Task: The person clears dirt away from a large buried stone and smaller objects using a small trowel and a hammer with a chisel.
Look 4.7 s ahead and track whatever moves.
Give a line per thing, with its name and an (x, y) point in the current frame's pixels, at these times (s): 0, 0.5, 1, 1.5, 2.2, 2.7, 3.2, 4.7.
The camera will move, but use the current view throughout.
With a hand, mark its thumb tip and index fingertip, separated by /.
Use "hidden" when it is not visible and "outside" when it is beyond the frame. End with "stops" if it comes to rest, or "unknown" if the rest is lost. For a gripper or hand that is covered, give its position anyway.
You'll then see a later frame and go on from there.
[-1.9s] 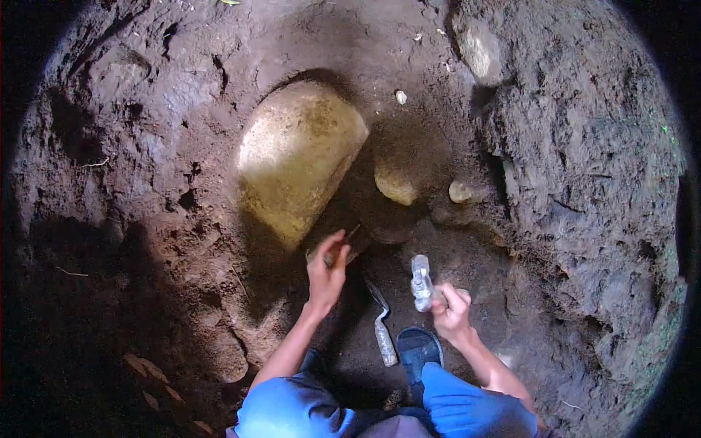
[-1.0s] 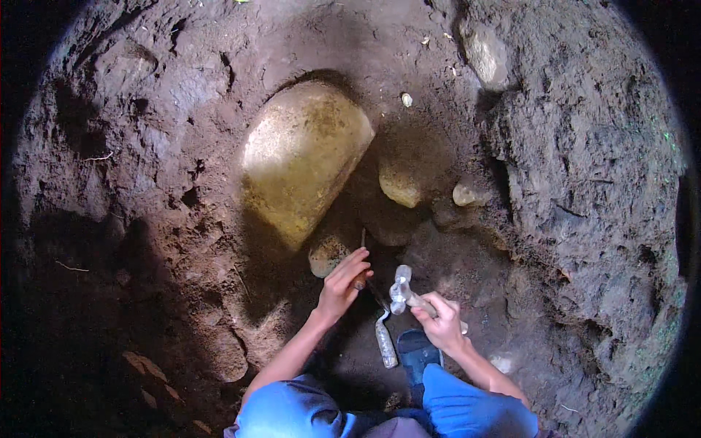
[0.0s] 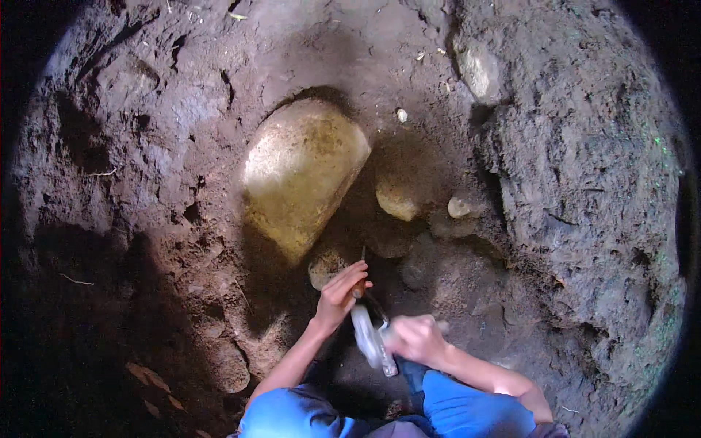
metal ball-peen hammer: (386, 336) (390, 350) (398, 311) (394, 325) (390, 340) (386, 320) (409, 354) (411, 323)
right hand: (376, 339)/(393, 328) (375, 347)/(391, 326) (398, 323)/(407, 316) (391, 340)/(402, 328) (386, 354)/(403, 339) (385, 343)/(404, 335) (391, 349)/(406, 334) (408, 334)/(414, 329)

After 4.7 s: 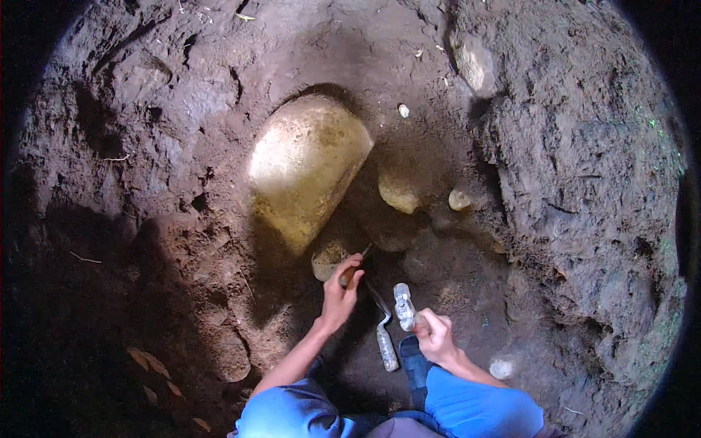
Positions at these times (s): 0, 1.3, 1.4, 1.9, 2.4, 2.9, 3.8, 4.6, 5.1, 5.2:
metal ball-peen hammer: (412, 314) (416, 314) (417, 314) (412, 351) (399, 330) (400, 319) (395, 326) (399, 317) (403, 345) (397, 313)
wooden-handled chisel: (355, 266) (368, 277) (369, 277) (371, 278) (367, 277) (373, 276) stops
left hand: (362, 275)/(360, 264) (374, 290)/(372, 275) (375, 290)/(373, 275) (378, 292)/(377, 277) (374, 290)/(373, 276) (379, 289)/(377, 277) stops
right hand: (408, 325)/(415, 321) (410, 325)/(417, 321) (410, 325)/(417, 320) (401, 354)/(414, 333) (394, 345)/(412, 335) (392, 336)/(411, 331) (392, 339)/(409, 329) (395, 332)/(413, 330) (392, 338)/(409, 331) (393, 332)/(409, 325)

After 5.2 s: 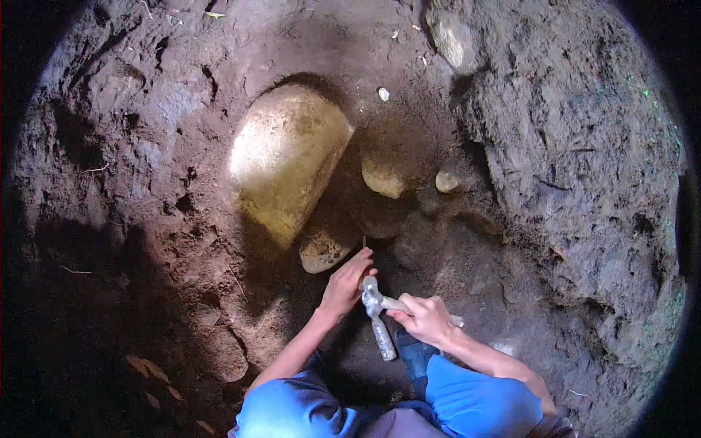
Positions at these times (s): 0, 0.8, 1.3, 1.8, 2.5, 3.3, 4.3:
metal ball-peen hammer: (389, 303) (404, 318) (414, 312) (415, 311) (417, 303) (435, 284) (425, 314)
wooden-handled chisel: (364, 264) (353, 265) (328, 254) (354, 257) (341, 255) (368, 251) (391, 251)
left hand: (372, 275)/(369, 263) (361, 273)/(356, 260) (334, 257)/(329, 243) (356, 278)/(360, 262) (350, 266)/(348, 254) (363, 264)/(371, 250) (391, 268)/(401, 250)
right hand: (385, 323)/(402, 314) (397, 327)/(412, 318) (408, 322)/(421, 315) (407, 320)/(419, 315) (413, 312)/(421, 311) (431, 297)/(439, 304) (424, 325)/(432, 314)

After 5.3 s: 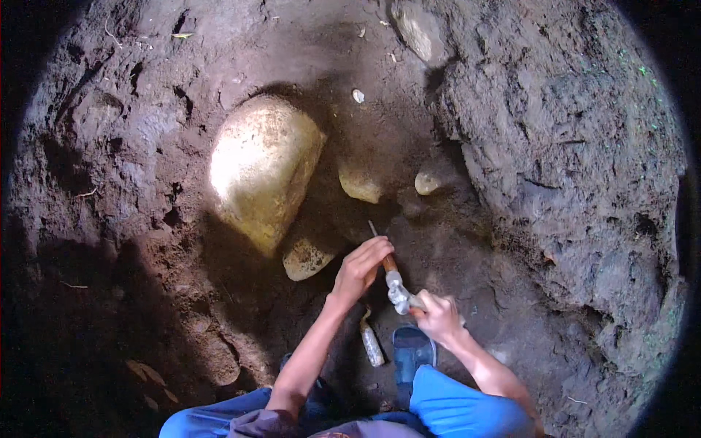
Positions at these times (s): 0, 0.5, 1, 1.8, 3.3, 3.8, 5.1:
metal ball-peen hammer: (412, 300) (430, 323) (437, 354) (430, 356) (440, 299) (429, 321) (432, 301)
wooden-handled chisel: (383, 250) (388, 250) (388, 248) (382, 248) (396, 251) (394, 249) (401, 243)
left hand: (379, 265)/(392, 249) (383, 266)/(397, 250) (380, 263)/(393, 248) (379, 262)/(387, 250) (392, 266)/(405, 252) (393, 262)/(405, 249) (392, 254)/(406, 239)
right hand: (413, 310)/(428, 313) (418, 308)/(430, 315) (412, 320)/(425, 321) (408, 331)/(422, 329) (431, 309)/(433, 310) (426, 318)/(436, 316) (422, 308)/(429, 302)

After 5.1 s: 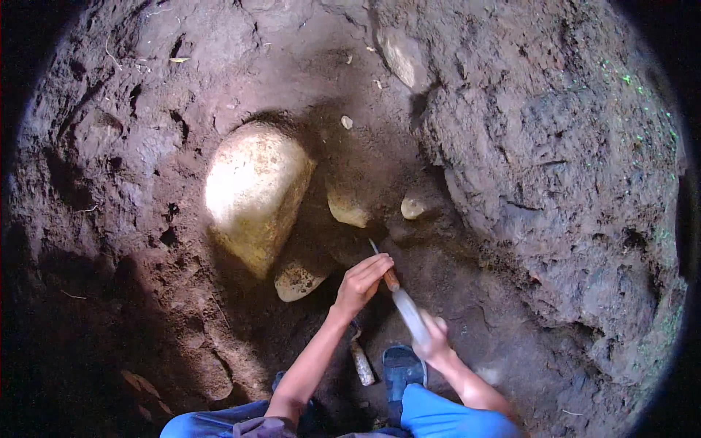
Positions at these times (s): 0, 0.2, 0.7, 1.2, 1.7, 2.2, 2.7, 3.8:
metal ball-peen hammer: (416, 322) (447, 353) (429, 330) (404, 315) (474, 314) (448, 316) (436, 314) (445, 328)
wooden-handled chisel: (384, 266) (386, 265) (386, 267) (380, 262) (382, 264) (304, 275) (365, 266) (375, 249)
left hand: (376, 277)/(390, 263) (378, 275)/(389, 262) (378, 274)/(389, 260) (376, 268)/(383, 257) (395, 281)/(399, 269) (318, 264)/(320, 278) (388, 271)/(372, 280) (404, 250)/(385, 256)
right hand: (407, 328)/(413, 322) (411, 337)/(419, 330) (416, 329)/(422, 330) (407, 325)/(412, 326) (466, 324)/(448, 319) (442, 327)/(429, 330) (432, 325)/(418, 332) (418, 325)/(423, 315)

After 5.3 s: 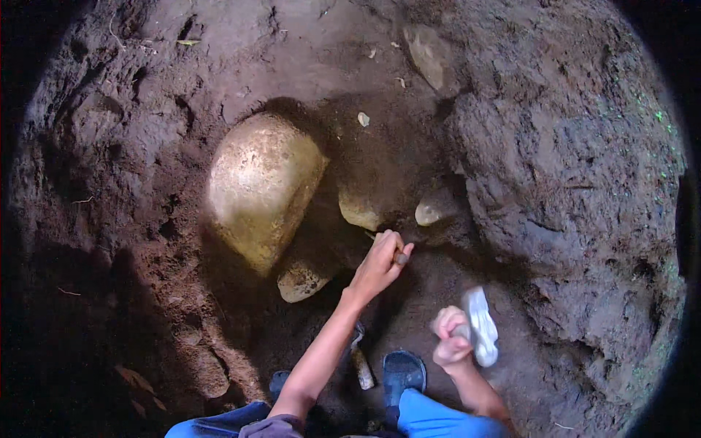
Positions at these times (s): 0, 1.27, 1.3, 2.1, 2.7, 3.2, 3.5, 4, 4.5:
metal ball-peen hammer: (473, 330) (420, 317) (420, 324) (396, 289) (407, 304) (441, 320) (432, 319) (417, 315) (393, 327)
wooden-handled chisel: (389, 249) (364, 263) (363, 263) (364, 260) (370, 257) (365, 262) (373, 273) (363, 267) (366, 265)
left hand: (404, 250)/(391, 252) (386, 258)/(371, 268) (386, 257)/(371, 268) (385, 262)/(371, 270) (394, 257)/(379, 265) (385, 259)/(371, 268) (395, 273)/(379, 284) (383, 266)/(367, 275) (386, 267)/(370, 274)
right hand: (426, 318)/(424, 310) (406, 329)/(411, 326) (403, 334)/(411, 327) (401, 312)/(403, 308) (401, 324)/(406, 320) (424, 332)/(417, 331) (420, 335)/(416, 336) (411, 328)/(409, 332) (394, 334)/(399, 337)

